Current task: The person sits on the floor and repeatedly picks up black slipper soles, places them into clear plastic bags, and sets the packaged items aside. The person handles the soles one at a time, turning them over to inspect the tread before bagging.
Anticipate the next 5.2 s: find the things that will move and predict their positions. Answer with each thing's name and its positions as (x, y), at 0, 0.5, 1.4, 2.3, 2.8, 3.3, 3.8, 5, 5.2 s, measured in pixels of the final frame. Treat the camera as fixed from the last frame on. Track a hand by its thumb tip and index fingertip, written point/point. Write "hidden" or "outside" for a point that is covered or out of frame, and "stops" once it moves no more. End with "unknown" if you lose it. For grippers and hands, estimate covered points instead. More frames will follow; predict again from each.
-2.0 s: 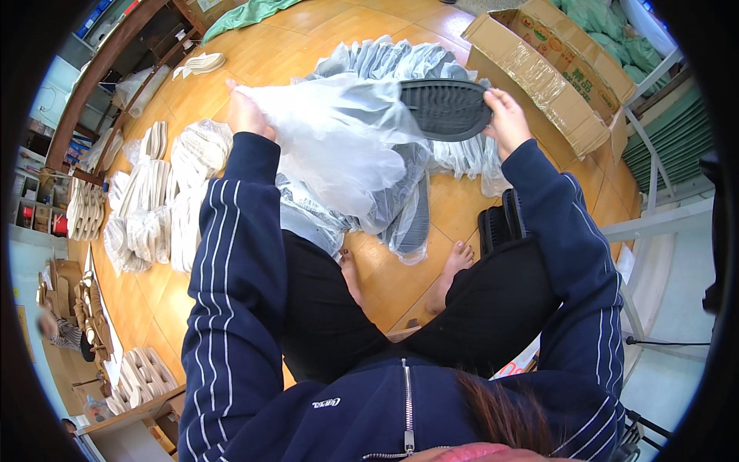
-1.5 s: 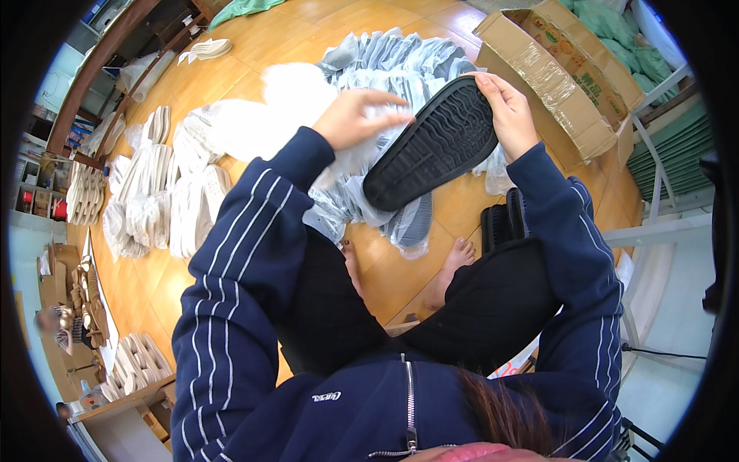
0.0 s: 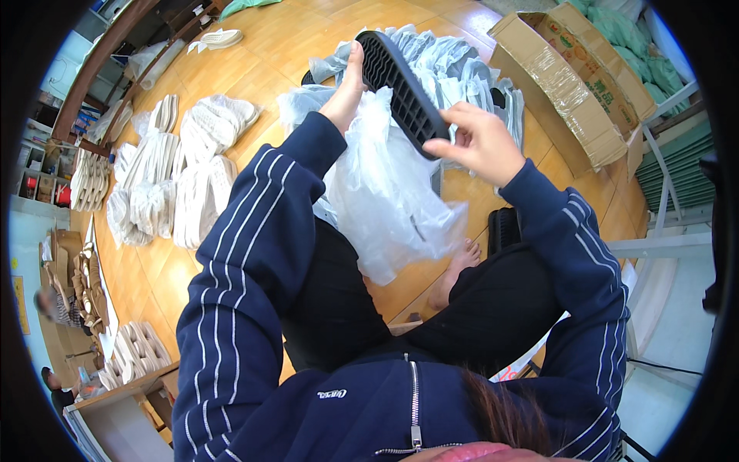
black slipper sole: (401, 92) (389, 79) (591, 213) hidden hidden hidden hidden hidden hidden
bunch of clear plastic bags: (390, 191) (400, 189) (372, 176) (410, 154) (455, 130) (443, 124) (448, 137) (411, 136) (401, 96)
clear plastic bag: hidden hidden hidden hidden hidden hidden hidden (417, 222) (429, 180)
left hand: (357, 46)/(379, 61) (370, 49)/(387, 56) (358, 79)/(366, 88) (355, 44)/(388, 56) (397, 90)/(404, 93) (367, 69)/(384, 73) (386, 96)/(385, 106) (430, 118)/(429, 94) (396, 69)/(395, 62)
right hand: (433, 149)/(437, 119) (466, 89)/(457, 79) (571, 246)/(585, 231) (390, 156)/(400, 84) (476, 76)/(468, 69) (458, 104)/(451, 97) (461, 88)/(462, 73) (412, 140)/(395, 123) (429, 82)/(436, 64)

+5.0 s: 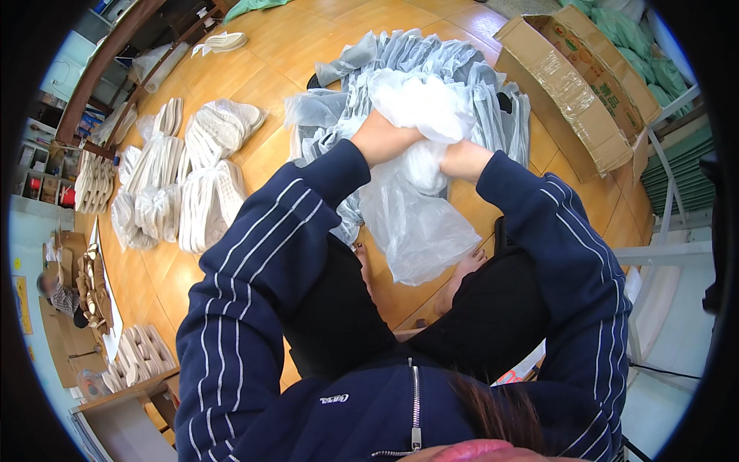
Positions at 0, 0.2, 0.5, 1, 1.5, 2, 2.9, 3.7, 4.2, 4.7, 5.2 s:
bunch of clear plastic bags: (418, 144) (408, 103) (428, 124) (497, 104) (477, 130) (445, 160) (483, 119) (416, 136) (473, 91) (577, 322) hidden
clear plastic bag: (425, 231) (436, 188) (433, 207) (375, 229) (401, 106) (421, 154) (435, 140) (418, 145) (506, 152) (562, 349) hidden
left hand: (437, 126)/(436, 101) (403, 76)/(402, 69) (444, 128)/(441, 99) (386, 198)/(386, 196) (382, 103)/(384, 103) (406, 105)/(416, 117) (378, 121)/(392, 107) (410, 161)/(424, 122) (502, 278)/(541, 245) (515, 461)/(559, 390) outside/(556, 428)
right hand: (419, 149)/(403, 131) (437, 90)/(443, 71) (413, 114)/(407, 98) (500, 86)/(494, 82) (476, 113)/(445, 100) (437, 150)/(427, 152) (481, 103)/(468, 101) (405, 163)/(398, 148) (463, 158)/(462, 152) (589, 306)/(585, 314) (517, 354)/(518, 355)

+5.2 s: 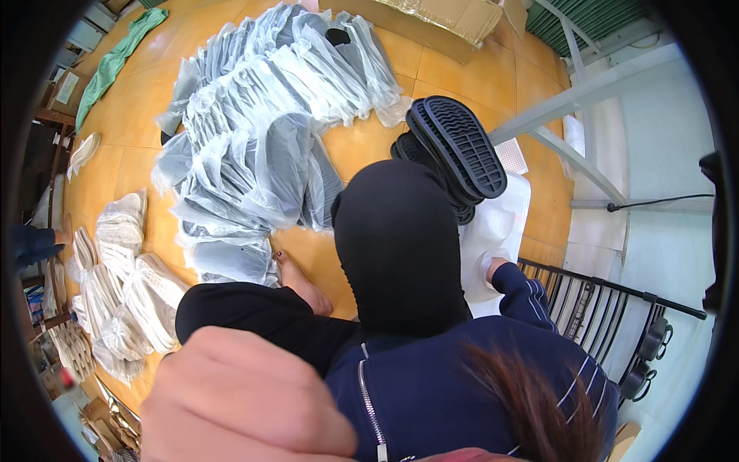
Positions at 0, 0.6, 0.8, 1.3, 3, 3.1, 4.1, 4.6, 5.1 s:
black slipper sole: (376, 67) (376, 67) (376, 67) (379, 61) (222, 77) (222, 78) (174, 89) (204, 115) (214, 53)
clear plastic bag: (378, 69) (378, 69) (378, 69) (380, 62) (226, 61) (225, 63) (152, 82) (102, 151) (172, 142)
right hand: (492, 261)/(494, 260) (357, 99)/(357, 95) (373, 81)/(392, 76) (372, 91)/(395, 82) (247, 59)/(231, 41) (252, 41)/(233, 26) (241, 169)/(223, 114) (245, 76)/(248, 95) (266, 26)/(256, 36)

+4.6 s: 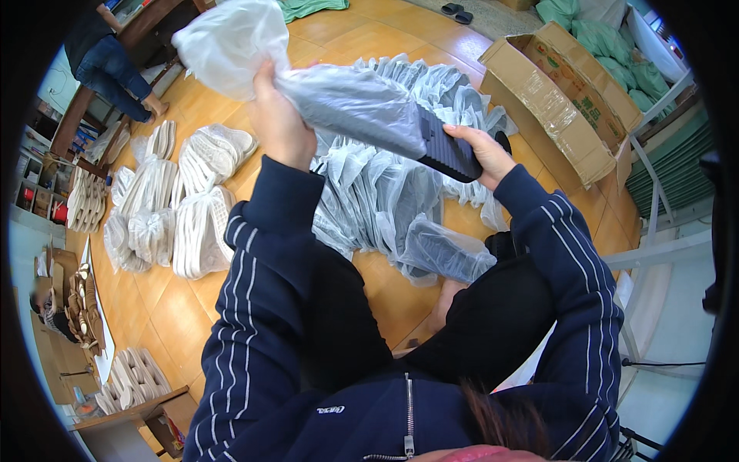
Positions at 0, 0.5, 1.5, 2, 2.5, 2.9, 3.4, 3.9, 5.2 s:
black slipper sole: (548, 244) (548, 244) (548, 244) (548, 244) (546, 242) (477, 102) (411, 126) (452, 127) (456, 130)
black slipper sole: (387, 125) (422, 84) (379, 104) (396, 100) (406, 105) (399, 118) (390, 127) (483, 116) (482, 125)
clear plastic bag: (294, 81) (344, 124) (384, 168) (380, 170) (383, 170) (415, 188) (383, 193) (344, 232) (452, 229)
left hand: (265, 65)/(284, 63) (357, 91)/(346, 117) (374, 87)/(387, 96) (373, 99)/(391, 98) (390, 102)/(399, 96) (365, 76)/(422, 101) (382, 96)/(409, 110) (365, 205)/(365, 188) (417, 208)/(409, 199)
right hand: (448, 124)/(438, 138) (484, 100)/(469, 100) (420, 168)/(413, 127) (555, 169)/(562, 148) (548, 271)/(562, 246) (508, 113)/(474, 108) (409, 142)/(402, 118) (496, 109)/(480, 110) (503, 90)/(474, 86)

